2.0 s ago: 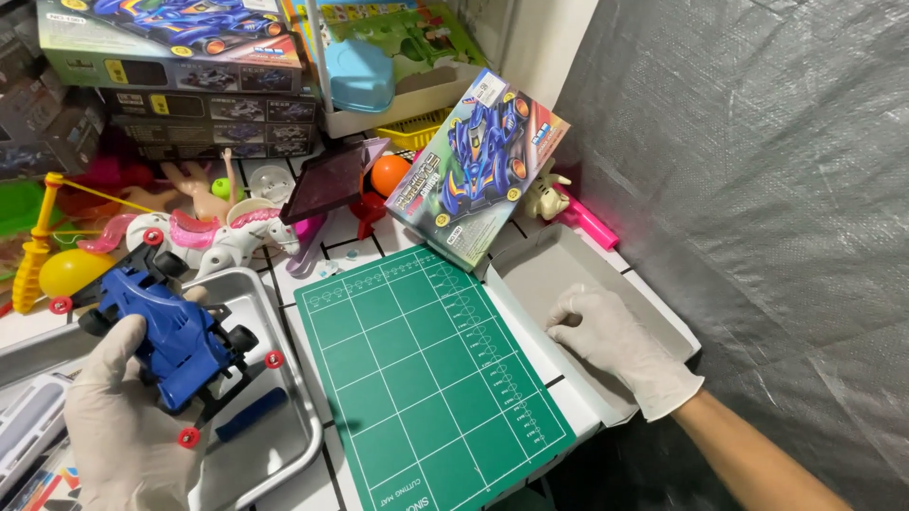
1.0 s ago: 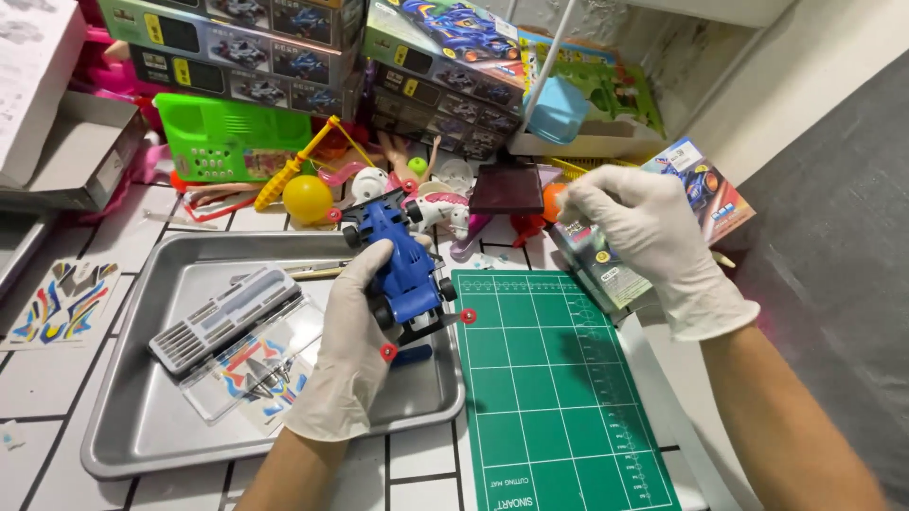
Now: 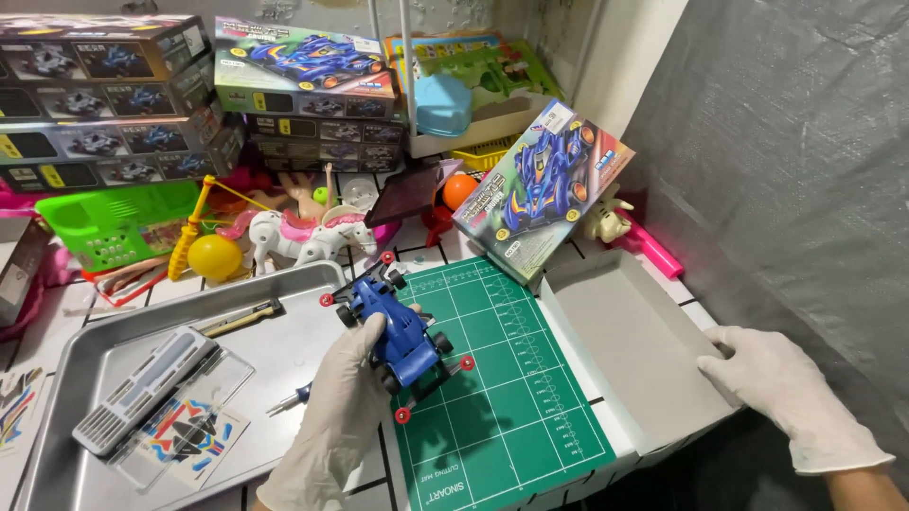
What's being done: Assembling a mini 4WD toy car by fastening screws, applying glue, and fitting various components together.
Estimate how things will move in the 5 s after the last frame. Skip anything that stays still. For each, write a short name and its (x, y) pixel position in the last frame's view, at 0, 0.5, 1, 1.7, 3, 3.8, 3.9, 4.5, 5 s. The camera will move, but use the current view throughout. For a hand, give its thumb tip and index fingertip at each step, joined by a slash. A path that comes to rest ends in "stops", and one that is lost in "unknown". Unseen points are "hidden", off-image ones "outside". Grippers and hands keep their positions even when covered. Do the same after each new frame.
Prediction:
black toy car chassis with red rollers: (395, 335) (388, 344) (469, 353) (480, 362) (493, 378) stops
blue toy car body shell: (396, 332) (389, 339) (473, 350) (487, 361) (495, 377) stops
gray cardboard box bottom: (636, 352) (594, 381) (514, 408) (498, 390) stops
screwdriver bit case with clear lid: (145, 389) (145, 389) (145, 389) (145, 389) (145, 389) (145, 389) (145, 389) (151, 383) (163, 389)
left hand: (380, 312)/(403, 312) (380, 338)/(385, 318) (465, 348)/(442, 320) (478, 353)/(474, 327) (418, 454)/(407, 404) (185, 353)/(186, 319) (181, 353)/(173, 310) (172, 409)/(155, 375) (161, 425)/(171, 368)
right hand: (715, 362)/(699, 359) (678, 398)/(658, 380) (537, 386)/(533, 334) (490, 427)/(472, 328) (492, 426)/(486, 353) (599, 342)/(587, 306) (605, 329)/(592, 303) (616, 313)/(604, 303) (624, 312)/(612, 300)

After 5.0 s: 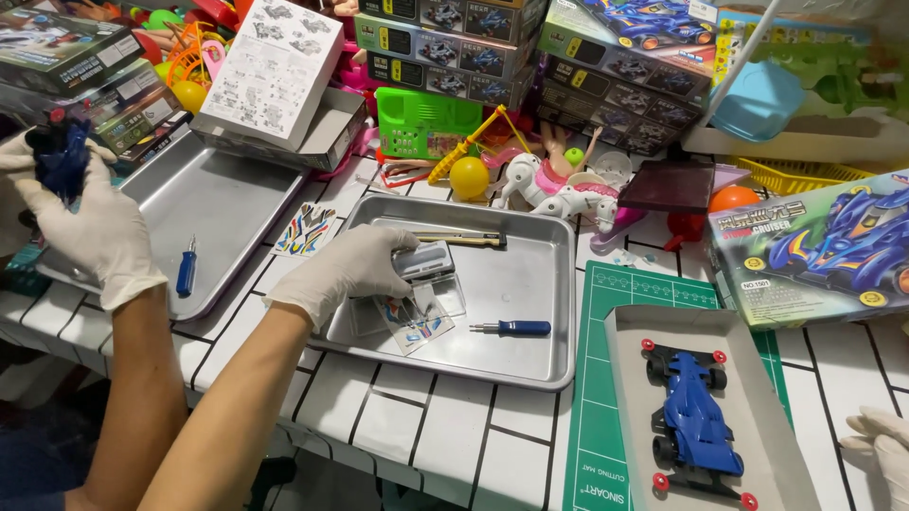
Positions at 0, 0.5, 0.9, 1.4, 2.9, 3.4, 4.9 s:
box lid with blue race car picture: (827, 244) (827, 244) (827, 244) (879, 237) (732, 417) (731, 426) (817, 236)
screwdriver bit case with clear lid: (408, 264) (420, 283) (405, 284) stops
left hand: (401, 290)/(417, 251) (430, 287)/(437, 235) (595, 340)/(611, 312) (625, 391)/(650, 373) (704, 503)/(622, 373) (698, 483)/(621, 373) (484, 338)/(477, 272)
right hand: (882, 435)/(865, 412) (873, 432)/(867, 409) (877, 331)/(871, 321) (860, 283)/(887, 280) (789, 404)/(761, 378) (782, 402)/(753, 391) outside

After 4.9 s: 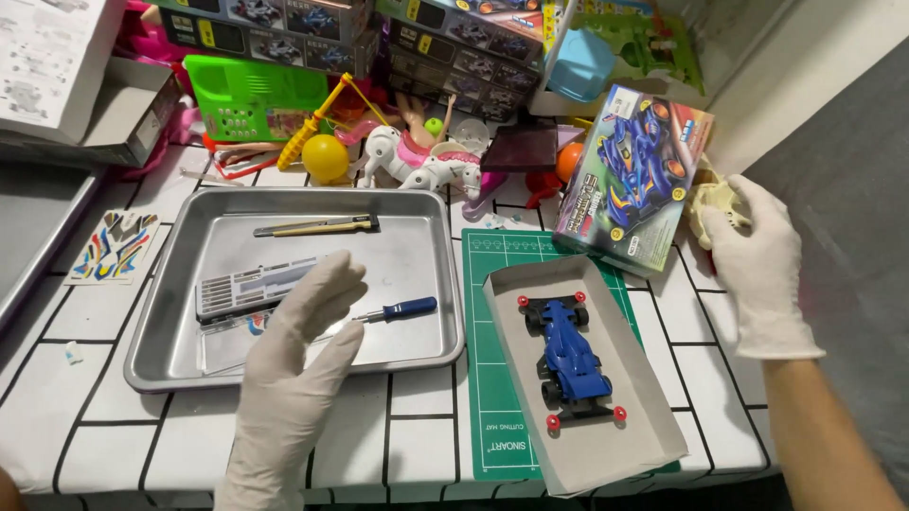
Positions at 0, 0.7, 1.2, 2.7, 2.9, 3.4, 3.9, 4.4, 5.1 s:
black toy car chassis with red rollers: (565, 358) (564, 340) (519, 325) (469, 322) (473, 321) (454, 317) (480, 327) (453, 322) (450, 338)
blue toy car body shell: (570, 355) (572, 331) (528, 319) (483, 322) (486, 321) (465, 317) (489, 326) (523, 318) (572, 342)
left hand: (361, 328)/(341, 258) (478, 428)/(498, 380) (482, 308)/(506, 289) (446, 292)/(474, 276) (448, 290)/(476, 275) (433, 287)/(452, 272) (449, 307)/(481, 283) (401, 296)/(451, 270) (438, 328)/(459, 288)
right hand: (714, 213)/(730, 180) (547, 359)/(566, 288) (518, 369)/(519, 277) (535, 361)/(538, 351) (537, 359)/(543, 345) (582, 382)/(576, 375) (509, 385)/(501, 316) (551, 361)/(545, 316) (581, 380)/(590, 341)

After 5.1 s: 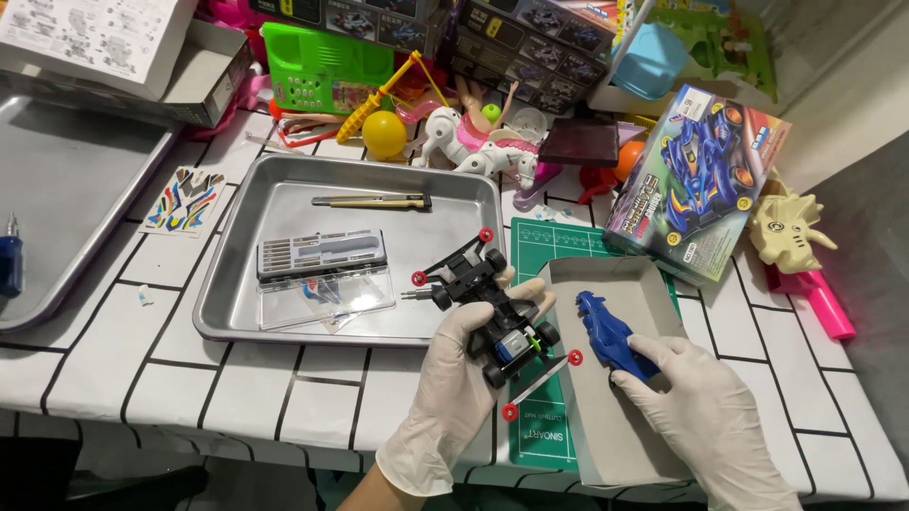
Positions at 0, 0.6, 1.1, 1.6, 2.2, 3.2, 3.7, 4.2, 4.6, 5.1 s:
black toy car chassis with red rollers: (496, 319) (519, 345) (527, 351) (528, 350) (397, 331) (343, 276) (355, 277) (368, 235) (377, 182) (368, 191)
black battery retainer bar: hidden hidden hidden (568, 331) (550, 288) (464, 258) stops
left hand: (490, 306)/(510, 270) (476, 295)/(536, 288) (482, 289)/(544, 302) (477, 284)/(503, 313) (353, 275)/(427, 288) (299, 235)/(378, 239) (319, 240)/(382, 241) (346, 188)/(395, 196) (362, 140)/(394, 145) (357, 147)/(391, 139)
right hand: (619, 378)/(630, 341) (529, 332)/(517, 311) (544, 332)/(519, 315) (578, 332)/(569, 327) (562, 293)/(548, 279) (467, 251)/(460, 246) (662, 221)/(584, 179) (574, 145)/(463, 99) (540, 201)/(532, 198) (554, 238)/(546, 228)

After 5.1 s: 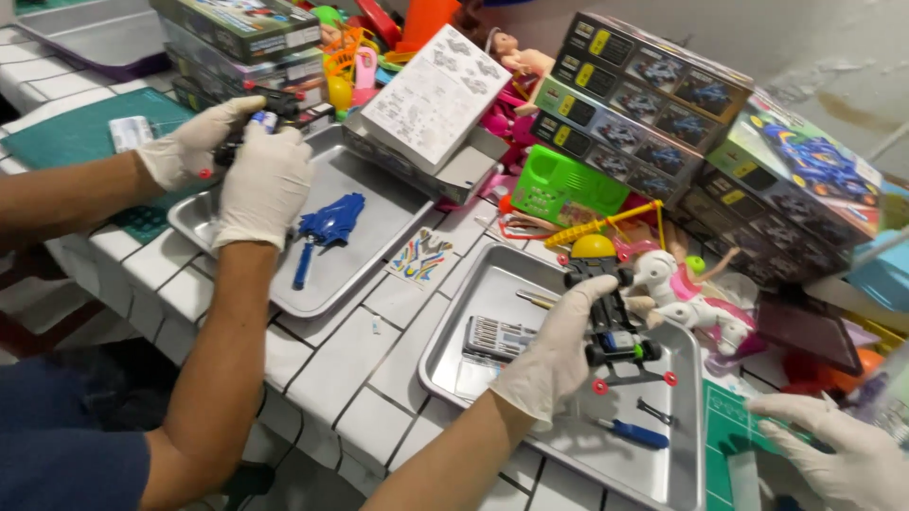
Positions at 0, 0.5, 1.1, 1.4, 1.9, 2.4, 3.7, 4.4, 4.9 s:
black toy car chassis with red rollers: (608, 318) (551, 270) (532, 257) (529, 258) (532, 257) (536, 264) (557, 277) (589, 300) (607, 303)
screwdriver bit case with clear lid: (501, 339) (501, 339) (539, 338) (544, 313) (532, 282) stops
left hand: (617, 280)/(648, 282) (552, 235)/(589, 240) (528, 228)/(555, 225) (525, 227)/(549, 225) (531, 222)/(556, 223) (533, 230)/(558, 225) (559, 245)/(572, 244) (584, 265)/(575, 268) (350, 222)/(344, 234)
right hand: (764, 426)/(753, 411) (786, 471)/(764, 440) (550, 356)/(553, 326) (560, 337)/(573, 307) (551, 351)/(548, 342) (662, 389)/(654, 379) outside (606, 321)/(588, 303) (411, 285)/(376, 291)

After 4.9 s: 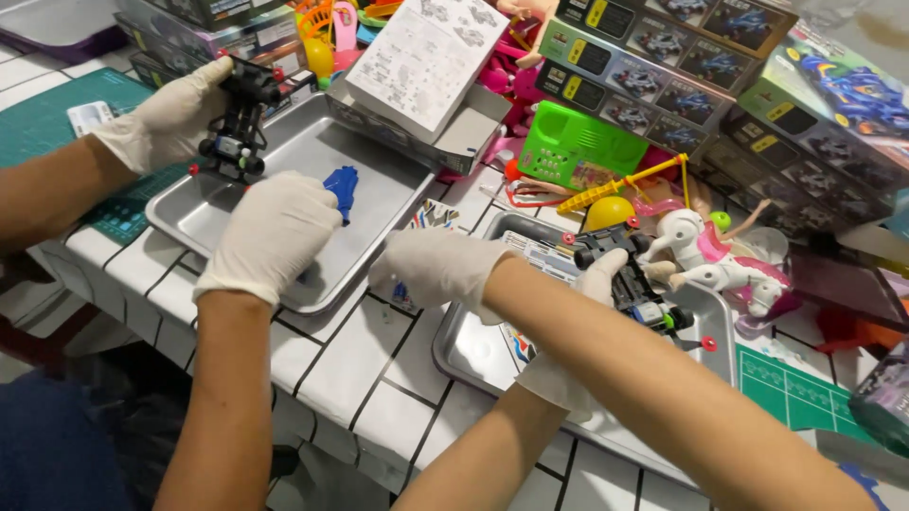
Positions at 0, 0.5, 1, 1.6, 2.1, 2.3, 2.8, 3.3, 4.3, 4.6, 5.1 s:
black toy car chassis with red rollers: (631, 284) (618, 295) (612, 278) (856, 447) (846, 445) (835, 445) (861, 473) (862, 479) (871, 494) (860, 493) (881, 497)
blue and white AA batteries: (401, 292) (414, 292) (434, 292) outside outside outside outside outside outside outside outside
left hand: (342, 215)/(337, 229) (347, 202)/(341, 210) (267, 88)/(267, 110) (881, 399)/outside (867, 399)/(906, 446) (846, 390)/(883, 442) (853, 394)/outside (821, 373)/outside (858, 393)/(883, 454) (855, 389)/(857, 444) (849, 389)/outside
right hand: (415, 280)/(378, 289) (395, 290)/(394, 293) (467, 293)/(431, 291) outside outside/(903, 421) outside outside outside outside outside outside

